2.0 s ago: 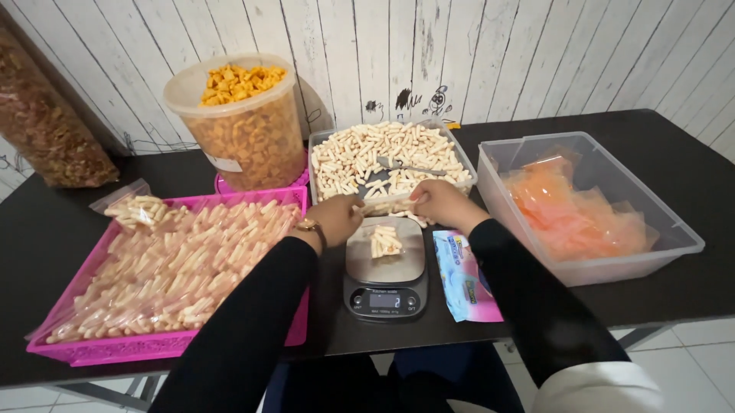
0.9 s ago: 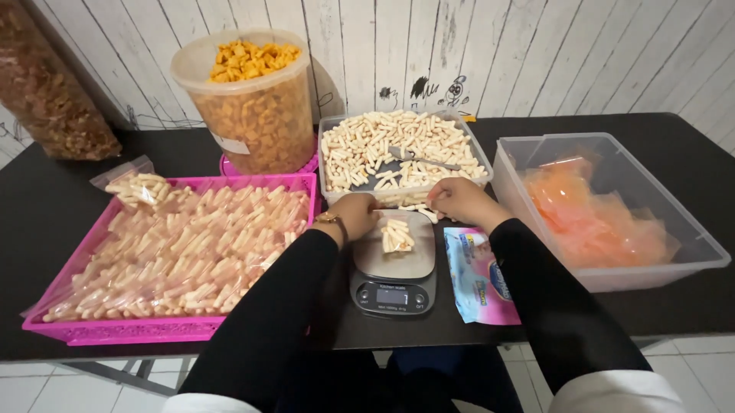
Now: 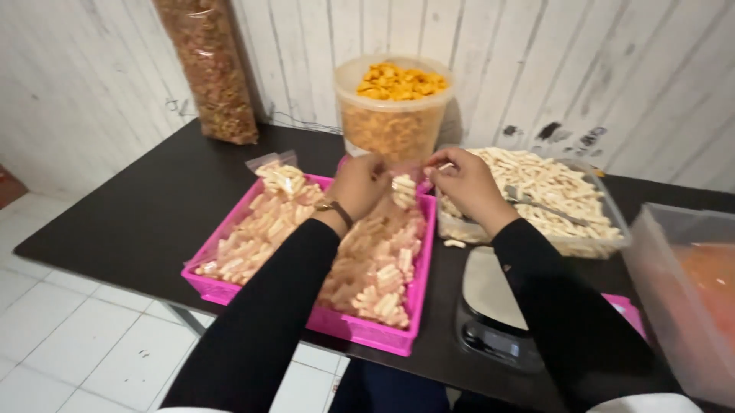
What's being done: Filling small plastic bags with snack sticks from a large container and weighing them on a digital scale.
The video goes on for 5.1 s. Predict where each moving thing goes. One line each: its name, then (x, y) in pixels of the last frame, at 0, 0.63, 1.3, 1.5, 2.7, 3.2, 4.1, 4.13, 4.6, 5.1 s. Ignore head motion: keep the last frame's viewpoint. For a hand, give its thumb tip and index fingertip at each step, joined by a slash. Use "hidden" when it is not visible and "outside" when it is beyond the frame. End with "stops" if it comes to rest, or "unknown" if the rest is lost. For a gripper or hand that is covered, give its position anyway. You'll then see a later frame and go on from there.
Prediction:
small clear bag of snack sticks: (403, 187) (314, 185) (286, 184) stops
small clear zip bag: hidden hidden hidden hidden hidden (711, 260) (654, 195) (646, 195) (527, 188) (486, 185)
left hand: (389, 175)/(387, 172) (300, 176)/(300, 174) (337, 152)/(331, 147) (410, 153)/(404, 149) (668, 291)/(664, 287) (650, 287)/(643, 270) (650, 190)/(644, 185) (638, 189)/(631, 184) (513, 187)/(507, 181) (478, 186)/(474, 183)
right hand: (431, 174)/(429, 160) (329, 201)/(315, 189) (406, 171)/(407, 163) (495, 164)/(490, 150) (697, 316)/(692, 292) outside/(733, 277) (686, 198)/(700, 173) (681, 194)/(694, 170) (553, 186)/(547, 174) (500, 183)/(495, 175)

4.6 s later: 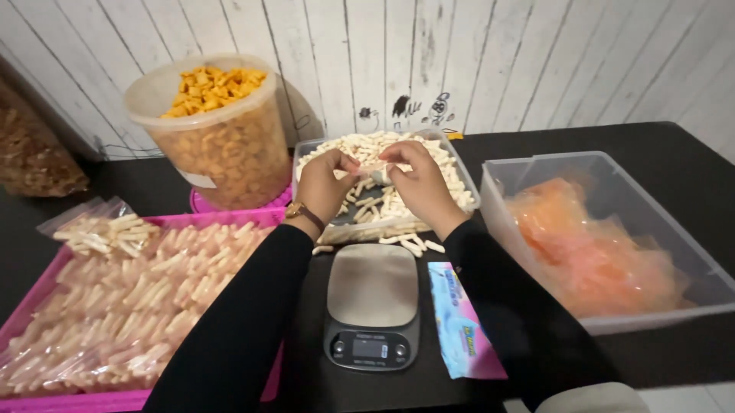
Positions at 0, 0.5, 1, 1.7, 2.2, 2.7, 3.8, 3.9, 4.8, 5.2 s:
small clear zip bag: (371, 176) (341, 178) (350, 169) (355, 169) (358, 191) (353, 192) (351, 193) (351, 193) (341, 183) (336, 180)
metal spoon: (408, 183) (408, 183) (408, 183) (408, 183) (408, 183) (390, 174) (390, 177) (392, 178) (389, 193) (402, 172)
left hand: (361, 176)/(353, 171) (336, 180)/(331, 179) (332, 163)/(319, 153) (333, 182)/(335, 150) (362, 210)/(362, 170) (359, 214)/(356, 173) (360, 215)/(354, 178) (359, 214)/(354, 178) (353, 194)/(338, 165) (352, 190)/(330, 166)
right hand: (392, 168)/(382, 157) (350, 175)/(343, 168) (369, 174)/(369, 158) (376, 181)/(378, 157) (369, 203)/(363, 178) (397, 181)/(399, 172) (415, 171)/(416, 165) (419, 162)/(417, 157) (417, 164)/(408, 175) (448, 148)/(438, 155)

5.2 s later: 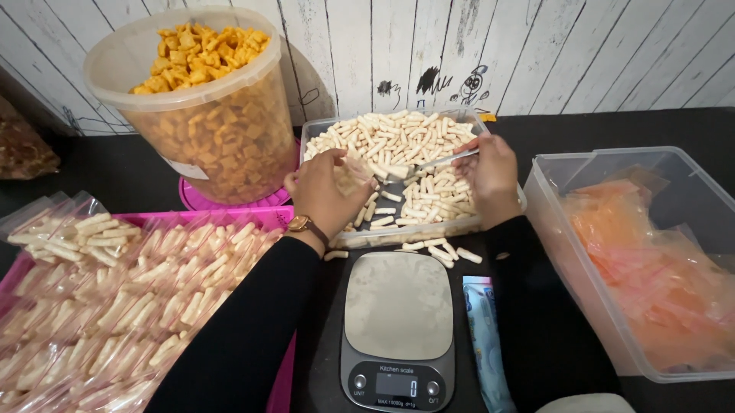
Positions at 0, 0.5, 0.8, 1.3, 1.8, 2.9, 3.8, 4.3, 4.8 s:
small clear zip bag: (353, 174) (356, 183) (351, 172) (346, 170) (342, 161) (368, 187) (360, 184) (365, 192) (369, 196)
metal spoon: (430, 164) (406, 154) (392, 140) (412, 174) (394, 195) (403, 160) (401, 146) (390, 157) (373, 188)
left hand: (372, 187)/(345, 156) (375, 195)/(348, 169) (370, 182)/(335, 157) (371, 177)/(339, 151) (366, 167)/(336, 149) (385, 205)/(363, 172) (377, 193)/(357, 167) (388, 218)/(367, 178) (383, 219)/(370, 181)
right hand: (486, 135)/(473, 144) (454, 119)/(444, 131) (439, 121)/(421, 123) (454, 145)/(437, 153) (418, 165)/(407, 173) (430, 131)/(419, 142) (456, 115)/(438, 125) (414, 145)/(402, 153) (381, 169)/(376, 179)

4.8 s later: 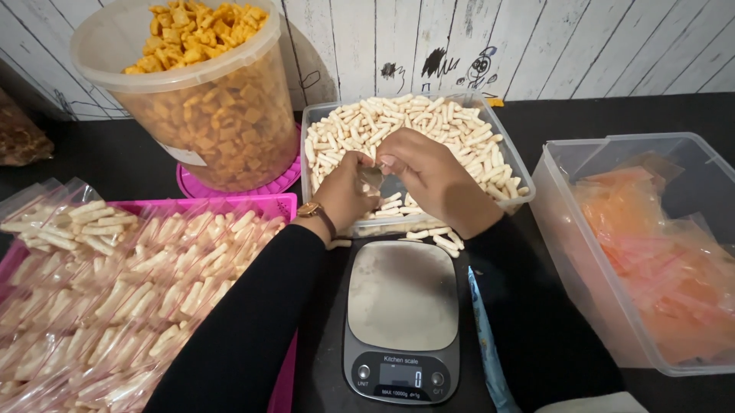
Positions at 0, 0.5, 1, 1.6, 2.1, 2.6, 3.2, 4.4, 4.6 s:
small clear zip bag: (370, 184) (371, 184) (369, 184) (365, 178) (377, 184) (367, 180) (362, 168) (352, 166) (352, 166)
metal spoon: (374, 174) (392, 161) (390, 155) (412, 171) (418, 180) (425, 167) (429, 153) (402, 139) (404, 139)
left hand: (384, 207)/(371, 168) (393, 203)/(376, 173) (382, 201)/(370, 165) (364, 192)/(354, 149) (366, 190)/(368, 176) (382, 197)/(370, 183) (389, 192)/(359, 149) (377, 187)/(336, 143) (375, 185)/(335, 142)
right hand: (383, 155)/(378, 165) (419, 124)/(404, 143) (419, 124)/(405, 138) (452, 131)/(438, 144) (450, 143)/(437, 154) (476, 131)/(463, 139) (488, 121)/(475, 129) (458, 110)/(444, 119) (452, 113)/(439, 122)

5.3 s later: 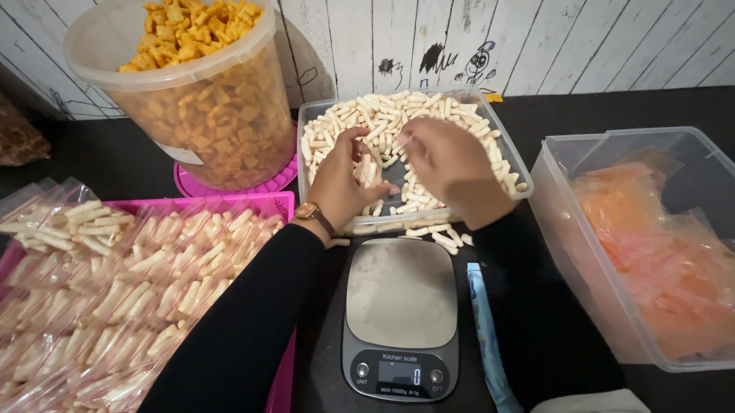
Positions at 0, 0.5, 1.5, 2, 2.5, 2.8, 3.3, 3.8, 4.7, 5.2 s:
small clear zip bag: (366, 168) (378, 170) (390, 170) (386, 184) (380, 156) (373, 157) (357, 160) (365, 168) (370, 174) (369, 175)
metal spoon: (390, 156) (407, 158) (418, 151) (404, 166) (421, 147) (414, 143) (414, 124) (402, 134) (418, 138) (413, 135)
left hand: (393, 195)/(363, 134) (392, 199)/(376, 166) (381, 166)/(386, 168) (380, 200)/(388, 172) (377, 184)/(373, 131) (381, 179)/(367, 144) (383, 169)/(358, 146) (381, 177)/(370, 148) (391, 188)/(373, 165) (394, 196)/(372, 174)
right hand: (402, 143)/(402, 137) (391, 160)/(398, 159) (402, 147)/(404, 145) (390, 162)/(392, 160) (400, 145)/(402, 143) (388, 150)/(392, 139) (482, 90)/(463, 101) (453, 102)/(437, 114) (475, 90)/(454, 109) (470, 95)/(451, 111)

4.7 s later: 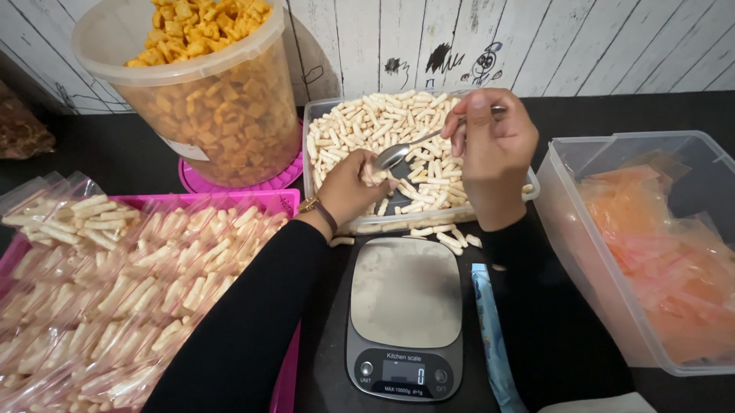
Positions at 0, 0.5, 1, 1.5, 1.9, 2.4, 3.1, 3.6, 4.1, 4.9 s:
small clear zip bag: (374, 173) (373, 174) (377, 177) (377, 180) (374, 171) (351, 155) (346, 151) (361, 168) stops
metal spoon: (425, 138) (420, 135) (401, 157) (400, 148) (416, 127) (425, 170) (418, 164) (414, 134) (384, 157) (414, 154)
left hand: (396, 188)/(378, 164) (399, 196)/(377, 174) (402, 198)/(382, 172) (388, 202)/(386, 172) (396, 189)/(381, 154) (383, 160)/(335, 122) (376, 156)/(331, 110) (389, 185)/(355, 140) (397, 191)/(370, 143) (376, 191)/(358, 150)
right hand: (484, 91)/(462, 109) (479, 96)/(459, 111) (434, 116)/(423, 132) (433, 116)/(423, 131) (467, 96)/(445, 111) (459, 125)/(440, 147) (472, 128)/(456, 136) (481, 100)/(460, 113) (407, 135)/(399, 151) (446, 117)/(432, 119)

